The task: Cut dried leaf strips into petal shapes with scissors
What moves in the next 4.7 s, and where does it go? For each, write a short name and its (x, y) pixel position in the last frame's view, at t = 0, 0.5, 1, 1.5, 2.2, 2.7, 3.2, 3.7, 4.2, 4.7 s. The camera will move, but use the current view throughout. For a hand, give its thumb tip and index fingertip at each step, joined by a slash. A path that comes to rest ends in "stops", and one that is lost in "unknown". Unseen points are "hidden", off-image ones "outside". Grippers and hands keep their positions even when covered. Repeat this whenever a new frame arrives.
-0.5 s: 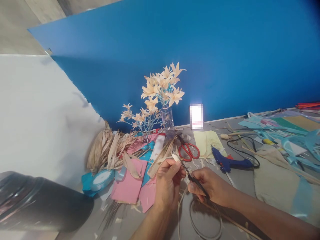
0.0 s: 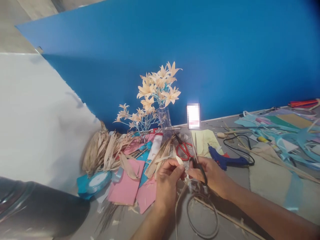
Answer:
black-handled scissors: (197, 165) (192, 176) (191, 174) (191, 177) (192, 177) (191, 178) (191, 177) (191, 178) (201, 163) (194, 168)
small dried leaf petal: (179, 161) (179, 160) (179, 161) (177, 161) (177, 161) (177, 160) (176, 160) (176, 160) (186, 164) (181, 164)
left hand: (183, 166)/(180, 170) (181, 166)/(181, 170) (181, 166)/(180, 171) (180, 166)/(179, 170) (180, 165)/(179, 170) (179, 164)/(178, 170) (179, 164)/(178, 170) (178, 164)/(177, 170) (189, 170)/(188, 175) (183, 166)/(182, 171)
right hand: (183, 173)/(193, 176) (185, 185)/(197, 192) (186, 183)/(198, 194) (186, 186)/(200, 197) (187, 187)/(201, 199) (186, 186)/(201, 198) (184, 188)/(199, 197) (184, 191)/(199, 198) (191, 170)/(193, 166) (186, 181)/(194, 182)

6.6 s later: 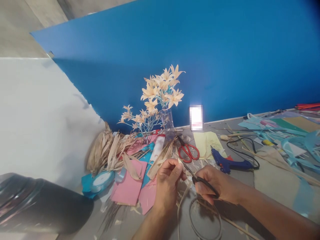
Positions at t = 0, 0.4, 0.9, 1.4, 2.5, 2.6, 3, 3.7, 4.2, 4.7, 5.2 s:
black-handled scissors: (197, 179) (199, 165) (203, 166) (205, 164) (206, 165) (206, 165) (205, 163) (216, 141) (217, 140) (203, 152) (188, 164)
small dried leaf petal: (180, 163) (183, 163) (189, 167) (191, 173) (193, 177) (195, 178) (192, 174) hidden hidden hidden hidden
left hand: (181, 164)/(180, 169) (186, 166)/(183, 170) (191, 170)/(189, 175) (196, 173)/(192, 175) (196, 177)/(194, 179) (196, 178)/(194, 182) (192, 173)/(192, 176) (185, 135)/(185, 138) (180, 134)/(183, 136) (200, 169)/(199, 165) (191, 164)/(189, 154)
right hand: (192, 187)/(211, 203) (189, 177)/(195, 176) (193, 175)/(196, 171) (194, 178)/(197, 172) (196, 182)/(201, 174) (195, 182)/(200, 174) (192, 178)/(198, 172) (206, 147)/(211, 148) (206, 145)/(210, 148) unknown

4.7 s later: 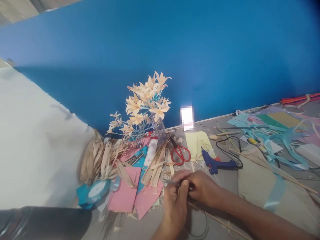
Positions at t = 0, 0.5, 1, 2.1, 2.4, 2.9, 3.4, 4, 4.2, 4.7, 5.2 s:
black-handled scissors: (192, 160) (179, 172) (191, 157) (192, 160) (186, 170) (188, 167) (192, 168) (196, 162) (193, 165) (193, 167) (189, 172)
long dried leaf strip: (172, 232) (172, 232) (172, 232) (172, 224) (177, 221) (174, 221) (176, 218) (169, 184) (166, 168) (168, 175) (176, 192)
left hand: (189, 180)/(188, 174) (181, 175)/(180, 163) (176, 183)/(174, 179) (175, 191)/(175, 198) (182, 187)/(181, 194) (184, 187)/(182, 199) (186, 189)/(182, 198) (185, 178)/(184, 180) (180, 170)/(179, 176) (181, 176)/(184, 178) (182, 179)/(186, 182)

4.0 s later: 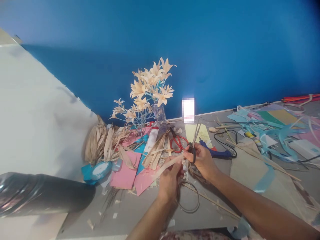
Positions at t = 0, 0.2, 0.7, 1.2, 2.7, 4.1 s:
black-handled scissors: (193, 149) (190, 150) (189, 153) (185, 158) (187, 153) (179, 168)
long dried leaf strip: (166, 165) (165, 151) (166, 158) (172, 173) (163, 156) (150, 154)
left hand: (181, 161)/(180, 164) (177, 155)/(176, 160) (178, 160)/(180, 162) (179, 164)/(182, 167) (176, 156)/(177, 162) (161, 151)/(164, 156)
right hand: (182, 155)/(187, 151) (179, 158)/(184, 154) (180, 161)/(184, 156) (182, 165)/(183, 161) (180, 163)/(183, 158) (175, 175)/(187, 182)

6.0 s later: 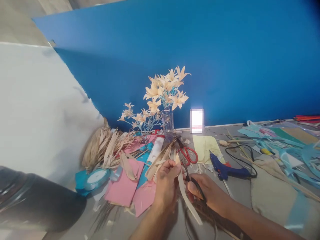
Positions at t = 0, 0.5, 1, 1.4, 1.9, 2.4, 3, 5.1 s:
black-handled scissors: (190, 179) (189, 181) (190, 179) (203, 166) (199, 175) (201, 173) (196, 176) (200, 179)
long dried leaf strip: (185, 193) (184, 194) (183, 194) (183, 206) (187, 214) (176, 217) (183, 221) (184, 152)
left hand: (182, 163)/(177, 170) (181, 163)/(177, 171) (183, 165)/(177, 171) (193, 174)/(187, 178) (189, 183)/(190, 190) (188, 183)/(191, 191) (190, 188)/(187, 196) (183, 166)/(181, 170)
right hand: (187, 184)/(192, 199) (185, 189)/(194, 202) (185, 184)/(197, 201) (192, 175)/(192, 168) (197, 181)/(199, 179) (198, 178)/(199, 176) (202, 181)/(200, 178) (195, 189)/(200, 192)

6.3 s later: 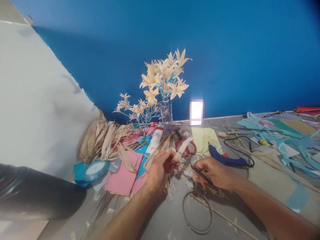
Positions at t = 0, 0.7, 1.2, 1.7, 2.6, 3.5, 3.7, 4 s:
black-handled scissors: (196, 170) (197, 171) (191, 171) (190, 173) (192, 170) (190, 172) stops
long dried leaf strip: (182, 147) (185, 144) (175, 152) stops
left hand: (171, 150)/(176, 160) (178, 156)/(176, 161) (180, 156)/(176, 159) (179, 156)/(174, 160) (177, 153)/(174, 159) (178, 156)/(173, 159) stops
right hand: (190, 178)/(205, 183) (189, 178)/(206, 185) (184, 179)/(194, 186) (184, 182)/(199, 192) (189, 177)/(194, 188) (187, 182)/(193, 191) (187, 182)/(195, 191) (186, 181)/(198, 194)

